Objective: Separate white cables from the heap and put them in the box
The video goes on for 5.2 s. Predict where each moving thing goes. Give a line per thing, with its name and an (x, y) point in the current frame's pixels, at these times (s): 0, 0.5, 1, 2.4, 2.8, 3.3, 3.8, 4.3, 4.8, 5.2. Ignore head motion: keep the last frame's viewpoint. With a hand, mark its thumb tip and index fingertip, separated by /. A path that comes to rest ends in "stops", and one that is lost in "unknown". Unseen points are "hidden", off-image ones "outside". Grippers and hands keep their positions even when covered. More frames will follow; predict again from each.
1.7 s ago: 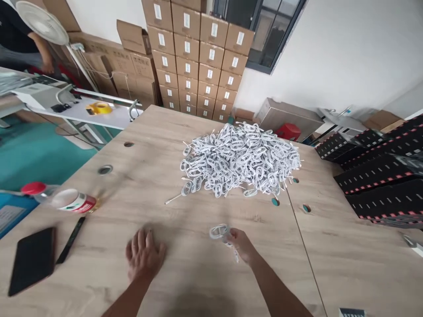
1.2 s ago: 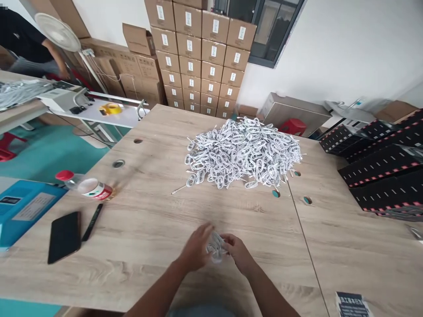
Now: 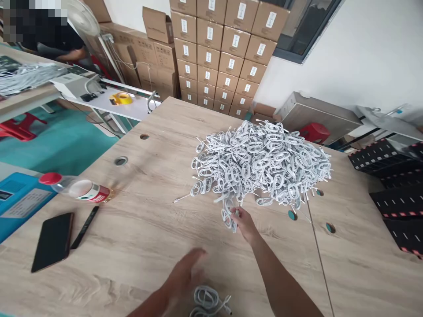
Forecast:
bunch of coiled white cables: (229, 217) (241, 242) (211, 275) hidden hidden hidden hidden hidden hidden hidden
bunch of coiled white cables: hidden hidden hidden hidden (218, 210) (225, 194) (229, 192) (231, 230) (201, 252) (201, 252)
coiled white cable: hidden hidden hidden hidden hidden hidden hidden (241, 207) (248, 202) hidden
left hand: (201, 270)/(206, 253) (219, 251)/(225, 232) (185, 257)/(194, 247) unknown
right hand: (230, 213)/(230, 212) (247, 236)/(246, 234) (230, 255)/(225, 252) (201, 194)/(201, 190) (218, 209)/(218, 204) (223, 201)/(227, 189) (228, 187)/(232, 185) (227, 226)/(228, 223) (247, 208)/(247, 207) (233, 200)/(229, 197)

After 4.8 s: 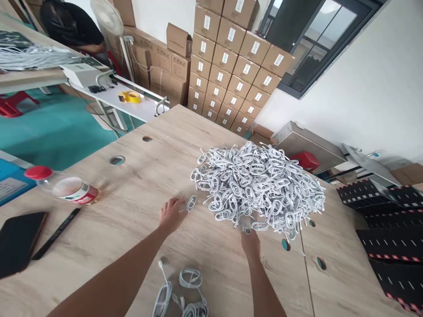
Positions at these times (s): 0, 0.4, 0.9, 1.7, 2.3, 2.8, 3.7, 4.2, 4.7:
coiled white cable with a long end: (191, 203) (191, 203) (191, 203) (191, 203) (191, 203) (191, 203) (191, 202) (155, 282) hidden
coiled white cable: (224, 215) (222, 217) (212, 272) (212, 272) (212, 272) (212, 272) hidden hidden hidden
coiled white cable: hidden hidden hidden (261, 239) (273, 253) (200, 275) hidden hidden hidden
coiled white cable: hidden hidden hidden hidden hidden hidden (225, 217) (224, 205) (221, 214)
left hand: (184, 211)/(184, 202) (187, 212)/(186, 204) (187, 213)/(186, 203) (189, 210)/(187, 201) (189, 211)/(187, 201) (188, 211)/(187, 201) (185, 206)/(184, 204) (158, 286)/(165, 264) (156, 279)/(162, 255)
right hand: (242, 231)/(242, 229) (230, 220)/(225, 216) (231, 227)/(237, 219) (260, 238)/(263, 228) (272, 251)/(268, 247) (240, 270)/(237, 249) (234, 225)/(230, 220) (222, 213)/(222, 208) (229, 213)/(229, 216)

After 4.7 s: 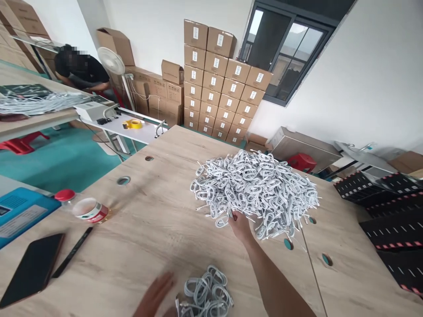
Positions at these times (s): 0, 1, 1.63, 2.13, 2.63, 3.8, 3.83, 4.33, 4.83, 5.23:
coiled white cable: (223, 220) (204, 261) stops
coiled white cable: hidden hidden hidden (220, 204) (240, 227) (181, 276) (181, 276) (181, 276) (181, 276) hidden
coiled white cable: hidden hidden hidden hidden hidden (233, 201) (232, 201) (226, 198) (242, 218) (206, 284)
left hand: (166, 290)/(171, 265) (161, 240)/(152, 228) (161, 239)/(152, 227) (162, 241)/(153, 229) (161, 238)/(152, 227) (161, 238)/(152, 227) (160, 238)/(151, 227) (161, 240)/(152, 228) (161, 239)/(152, 227) (161, 235)/(153, 225)
right hand: (229, 218)/(230, 221) (219, 215)/(221, 210) (221, 244)/(217, 234) (224, 204)/(224, 200) (242, 227)/(239, 236) (232, 206)/(232, 194) (231, 204)/(231, 193) (223, 199)/(224, 196) (239, 208)/(239, 210) (223, 275)/(223, 249)

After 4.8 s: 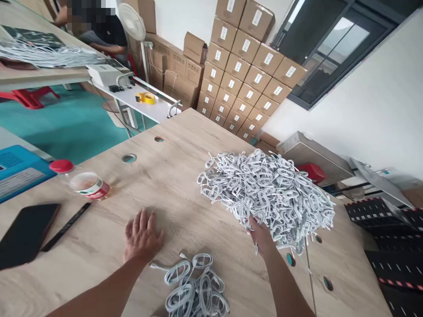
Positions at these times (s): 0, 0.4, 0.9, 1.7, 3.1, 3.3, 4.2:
coiled white cable: (250, 224) (202, 286) hidden hidden hidden hidden hidden
coiled white cable: hidden hidden (259, 221) (246, 215) hidden hidden hidden
coiled white cable: hidden hidden hidden hidden (233, 206) (237, 224) (196, 250)
right hand: (249, 213)/(247, 214) (222, 281)/(224, 251) (254, 221)/(256, 214) (244, 212)/(243, 210) (235, 208)/(237, 208) (241, 226)/(246, 227) (247, 240)/(247, 237)

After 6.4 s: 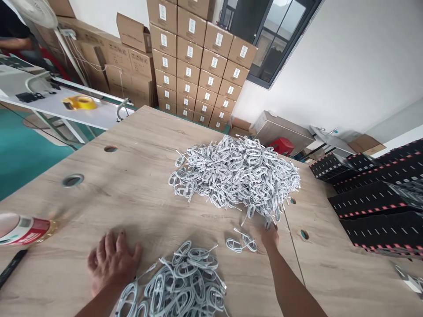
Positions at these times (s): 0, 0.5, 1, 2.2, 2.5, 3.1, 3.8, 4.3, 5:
bunch of coiled white cables: (241, 244) (219, 277) (217, 279) hidden hidden hidden hidden hidden hidden
coiled white cable: hidden hidden hidden (220, 197) (222, 196) (217, 212) hidden hidden hidden
coiled white cable: hidden hidden hidden hidden hidden (204, 207) (208, 208) (204, 255) hidden
left hand: (137, 240)/(121, 230) (137, 239)/(122, 230) (136, 242)/(122, 232) (135, 247)/(121, 234) (136, 249)/(122, 236) (136, 249)/(122, 236) (135, 247)/(121, 235) (135, 248)/(122, 236) (135, 251)/(122, 238)
right hand: (262, 225)/(263, 222) (230, 261)/(225, 249) (246, 222)/(247, 218) (216, 205)/(218, 193) (218, 198)/(218, 193) (211, 209)/(216, 208) (213, 212)/(211, 211) (202, 256)/(202, 260) (201, 211)/(200, 209)

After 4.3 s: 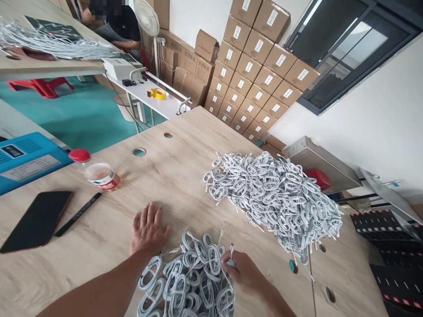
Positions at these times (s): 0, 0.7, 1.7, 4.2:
left hand: (166, 223)/(159, 207) (165, 225)/(158, 209) (162, 225)/(159, 211) (215, 202)/(224, 193)
right hand: (222, 258)/(220, 262) (228, 214)/(226, 212) unknown

